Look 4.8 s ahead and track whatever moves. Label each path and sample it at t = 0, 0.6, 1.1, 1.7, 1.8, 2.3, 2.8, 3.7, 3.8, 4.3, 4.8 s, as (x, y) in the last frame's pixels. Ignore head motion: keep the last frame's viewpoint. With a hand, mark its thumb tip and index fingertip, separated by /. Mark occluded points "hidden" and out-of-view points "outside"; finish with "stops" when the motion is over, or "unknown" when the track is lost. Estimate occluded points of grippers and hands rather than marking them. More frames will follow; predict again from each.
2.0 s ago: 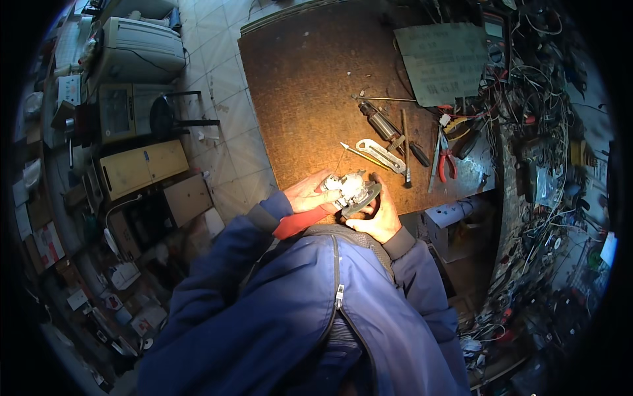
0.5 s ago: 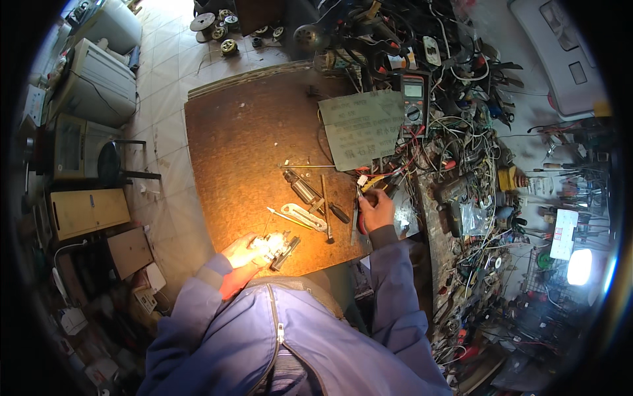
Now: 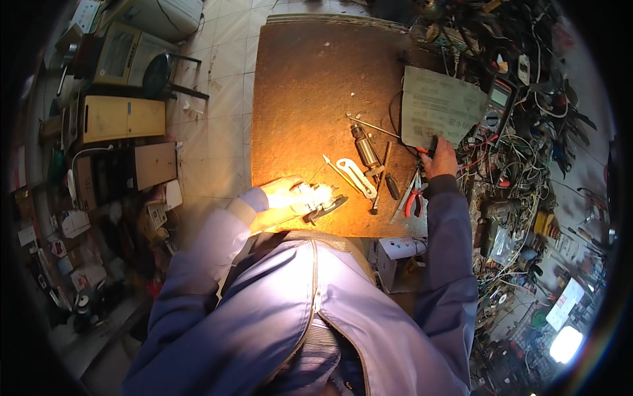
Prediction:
long orange-handled screwdriver: (398, 137) (398, 128) (402, 126) (395, 173) (386, 176) (367, 175) (366, 171) (363, 169) stops
gray-green sandpaper sheet: (439, 108) (434, 103) (432, 101) (418, 106) stops
right hand: (424, 155)/(435, 137) (434, 146)/(437, 138) (438, 138)/(440, 132) (439, 146)/(437, 145) (429, 146)/(426, 146) (405, 141)/(404, 143) (397, 134)/(398, 139) (389, 141)/(392, 139) stops

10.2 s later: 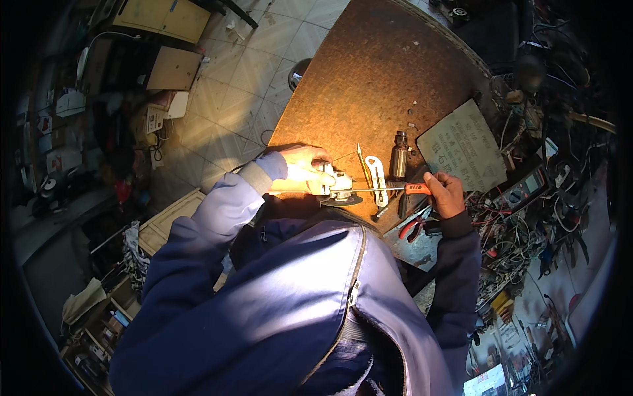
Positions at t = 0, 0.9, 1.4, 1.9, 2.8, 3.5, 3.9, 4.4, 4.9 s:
right hand: (425, 177)/(428, 183) (423, 186)/(425, 190) (412, 200)/(418, 191) (408, 192)/(414, 189) (408, 199)/(423, 189) (403, 192)/(420, 181) (405, 197)/(420, 187) (409, 202)/(414, 187) (407, 202)/(414, 197)

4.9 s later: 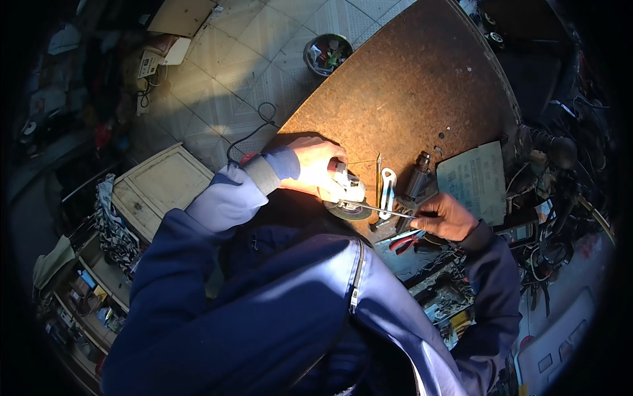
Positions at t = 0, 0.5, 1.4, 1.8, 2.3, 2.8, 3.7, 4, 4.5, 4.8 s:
red angle grinder with silver head: (332, 182) (332, 180) (333, 164) (334, 158) (336, 161) (336, 160) (330, 153) (335, 165) (333, 172) (334, 174)
long orange-handled screwdriver: (403, 215) (402, 215) (423, 232) (412, 228) (425, 228) (436, 226) (436, 234) (442, 232) (427, 243) (427, 243)
small wooden-handled hammer: (396, 217) (396, 217) (396, 217) (396, 217) (396, 217) (396, 217) (396, 217) (407, 218) (427, 228) (427, 228)
left hand: (332, 195)/(338, 164) (332, 195)/(340, 164) (332, 184)/(347, 146) (340, 170)/(355, 145) (336, 183)/(357, 150) (332, 180)/(352, 140) (321, 175)/(338, 134) (328, 178)/(337, 144) (335, 183)/(336, 150) (340, 182)/(343, 153)
right hand: (414, 225)/(420, 221) (411, 222)/(422, 224) (404, 236)/(405, 237) (396, 228)/(400, 230) (406, 226)/(409, 236) (413, 215)/(417, 217) (406, 216)/(412, 218) (419, 187)/(423, 188) (435, 186)/(438, 188) (379, 210)/(373, 200)

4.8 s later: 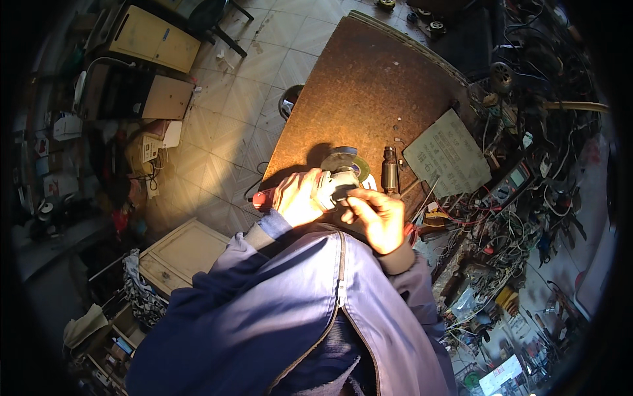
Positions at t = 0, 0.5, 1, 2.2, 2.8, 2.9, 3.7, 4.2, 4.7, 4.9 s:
left hand: (326, 197)/(319, 172) (325, 199)/(323, 171) (328, 200)/(323, 171) (314, 200)/(306, 170) (322, 204)/(310, 176) (322, 206)/(313, 180) (328, 210)/(317, 179) (334, 210)/(322, 188) (337, 211)/(323, 189) (325, 202)/(316, 179)
right hand: (353, 199)/(347, 195) (342, 197)/(340, 194) (343, 201)/(340, 186) (412, 214)/(421, 206) (416, 207)/(422, 207) (416, 201)/(422, 199) (333, 181)/(334, 178) (338, 186)/(337, 183) (338, 195)/(332, 181) (350, 179)/(350, 171)

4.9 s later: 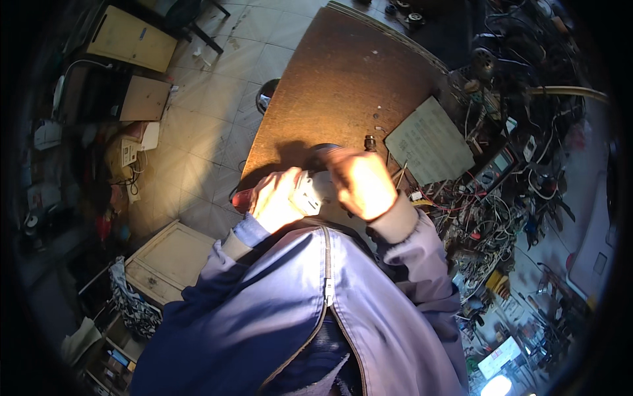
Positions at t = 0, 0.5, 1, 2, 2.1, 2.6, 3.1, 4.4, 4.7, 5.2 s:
red angle grinder with silver head: (304, 194) (289, 187) (289, 188) (293, 198) (293, 196) (299, 193) (306, 199) (319, 196) (330, 204) (339, 206)
long orange-handled screwdriver: (403, 173) (385, 203) (397, 200) (390, 200) stops
dark cordless drill: (461, 258) (461, 258) (461, 258) (461, 258) (461, 258) (461, 258) (461, 258) (461, 258) (453, 248) (477, 276)
left hand: (307, 194)/(297, 171) (297, 195)/(283, 167) (291, 208)/(282, 173) (307, 212)/(287, 177) (307, 213)/(291, 176) (305, 211)/(288, 170) (309, 216)/(294, 175) (314, 217)/(336, 203) (321, 229)/(347, 212) (341, 219)/(346, 196)
right hand: (331, 168)/(331, 161) (376, 218)/(392, 218) (388, 221)/(400, 219) (413, 178)/(415, 177) (397, 189)/(396, 185) (323, 225)/(324, 217) (323, 228)/(323, 222) (415, 231)/(427, 227) (432, 258)/(457, 259) (464, 280)/(467, 279)

